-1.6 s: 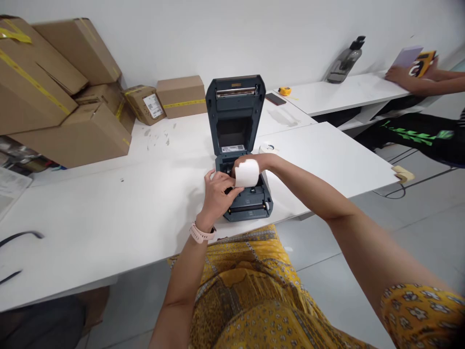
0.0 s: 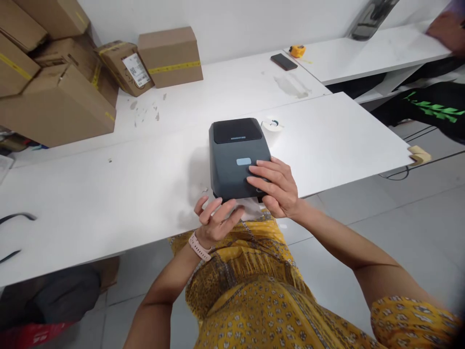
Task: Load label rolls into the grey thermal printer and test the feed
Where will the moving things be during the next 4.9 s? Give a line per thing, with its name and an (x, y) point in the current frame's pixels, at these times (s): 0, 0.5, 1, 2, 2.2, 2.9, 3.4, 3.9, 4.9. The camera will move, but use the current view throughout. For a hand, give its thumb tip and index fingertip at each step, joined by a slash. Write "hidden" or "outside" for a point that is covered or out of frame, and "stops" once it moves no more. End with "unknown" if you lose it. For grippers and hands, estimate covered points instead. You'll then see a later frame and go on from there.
grey thermal printer with hinged lid: (239, 158) (239, 161) (240, 161) (239, 161) (239, 161) (243, 151) (235, 136) (233, 131) (236, 131)
left hand: (236, 211)/(245, 214) (247, 212)/(237, 188) (244, 212)/(236, 192) (243, 207)/(243, 229) (217, 213)/(227, 221) (216, 203)/(208, 183) (219, 200)/(210, 183) (221, 202)/(212, 185) (221, 165)/(214, 133)
right hand: (259, 198)/(241, 180) (268, 206)/(249, 185) (266, 203)/(245, 186) (254, 188)/(239, 172) (253, 186)/(239, 175) (274, 189)/(274, 167) (271, 100)/(269, 71) (258, 83)/(256, 49) (239, 168)/(229, 162)

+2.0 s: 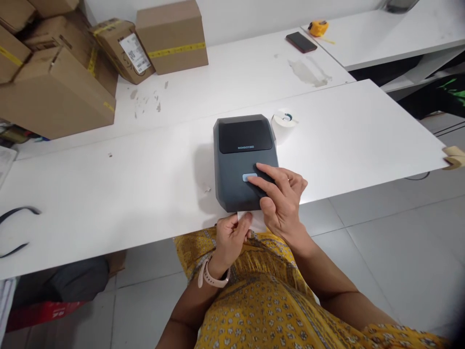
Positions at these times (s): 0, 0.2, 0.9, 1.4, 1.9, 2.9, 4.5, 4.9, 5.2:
grey thermal printer with hinged lid: (246, 162) (245, 162) (250, 149) (242, 133) (240, 128) (243, 126) (243, 129) (243, 124) (243, 120)
thin white label roll: hidden hidden (242, 166) (242, 166) (242, 166) (243, 165) (304, 161) stops
thick white label roll: (283, 125) (283, 125) (283, 125) (283, 125) (283, 125) (283, 125) (291, 119) (264, 137) (241, 153)
left hand: (249, 214)/(247, 236) (219, 220)/(230, 228) (219, 208)/(211, 185) (222, 205)/(213, 185) (225, 206)/(215, 186) (226, 164)/(219, 128) stops
right hand: (263, 198)/(246, 177) (261, 195)/(245, 179) (284, 195)/(285, 170) (293, 94)/(292, 53) (275, 69)/(276, 23) (245, 170)/(234, 162) (289, 124)/(289, 110) unknown

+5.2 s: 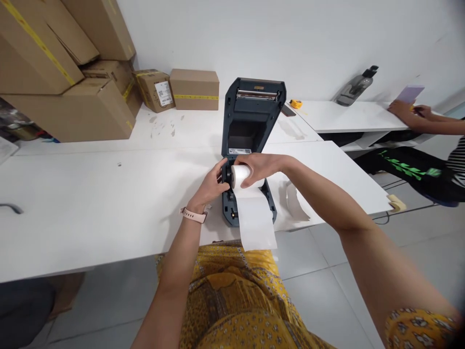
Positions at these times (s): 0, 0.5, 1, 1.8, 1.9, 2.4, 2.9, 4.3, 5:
grey thermal printer with hinged lid: (247, 153) (247, 155) (248, 159) (254, 182) stops
left hand: (228, 186)/(228, 158) (227, 187)/(231, 161) (229, 186)/(232, 162) (247, 230)/(253, 231) (245, 232)/(251, 235) (241, 218)/(227, 193) (241, 205)/(229, 183) (250, 228)/(253, 250) (234, 222)/(224, 198)
right hand: (242, 188)/(237, 172) (243, 163)/(243, 159) (288, 63)/(263, 84) (283, 220)/(268, 198) (281, 221)/(267, 203) (276, 214)/(268, 202) (270, 210)/(273, 186) (268, 210)/(254, 198) (264, 208)/(254, 197)

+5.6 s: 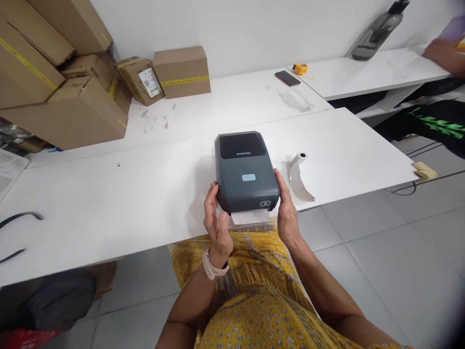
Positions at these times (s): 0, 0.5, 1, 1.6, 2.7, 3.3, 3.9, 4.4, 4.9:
grey thermal printer with hinged lid: (246, 172) (240, 144) (238, 140) (239, 142) (242, 146) (245, 160) (240, 144) stops
thick white label roll: hidden (240, 164) (240, 164) (239, 163) (281, 143) (276, 146) stops
left hand: (222, 212)/(215, 188) (225, 172)/(216, 153) stops
right hand: (282, 202)/(277, 170) (272, 77)/(275, 31) (259, 56)/(269, 16) (234, 178)/(224, 157) (283, 152)/(273, 133) (276, 158)/(275, 102) (269, 83)/(253, 98) (299, 79)/(274, 98) (303, 155)/(296, 155)

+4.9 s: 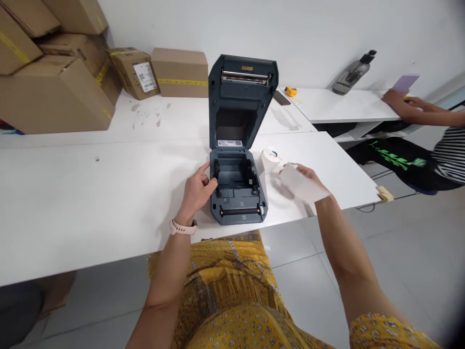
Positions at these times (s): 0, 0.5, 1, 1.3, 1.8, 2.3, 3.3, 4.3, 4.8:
grey thermal printer with hinged lid: (236, 151) (237, 149) (237, 150) (238, 150) (238, 150) (238, 150) (239, 179) stops
thin white label roll: (289, 174) (231, 178) (236, 180) (240, 181) (239, 185) (240, 185) hidden hidden hidden
left hand: (215, 179)/(210, 162) (215, 180)/(212, 162) (222, 179)/(211, 157) (231, 187)/(228, 176) (242, 210)/(243, 214) (237, 225)/(246, 225) (243, 235)/(238, 216) (245, 223)/(243, 243) (212, 229)/(221, 237)
right hand: (293, 171)/(286, 170) (229, 181)/(230, 177) (226, 180)/(231, 180) (228, 179)/(233, 178) (228, 185)/(229, 179) unknown

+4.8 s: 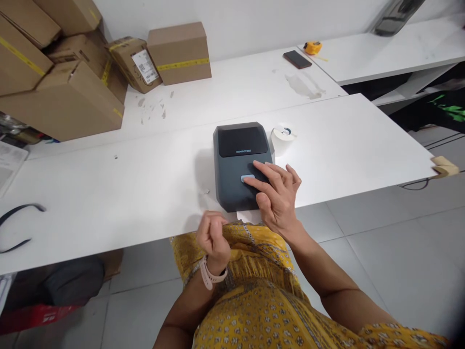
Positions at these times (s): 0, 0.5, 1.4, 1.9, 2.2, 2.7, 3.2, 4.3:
grey thermal printer with hinged lid: (243, 166) (247, 162) (240, 133) (243, 129) (243, 130) (243, 132) (239, 134) (243, 134)
thin white label roll: hidden hidden (240, 167) (240, 167) (242, 168) (238, 169) (310, 150) hidden
left hand: (217, 217)/(228, 223) (216, 202)/(209, 177) (230, 166)/(216, 143) (228, 167)/(216, 143) (228, 167)/(216, 142) (224, 168)/(207, 142) (223, 167)/(212, 142) (224, 169)/(213, 142)
right hand: (257, 192)/(243, 180) (274, 202)/(279, 163) (254, 43)/outside (238, 148)/(236, 153) (237, 164)/(240, 167) (237, 173)/(233, 171) (303, 154)/(309, 147) unknown

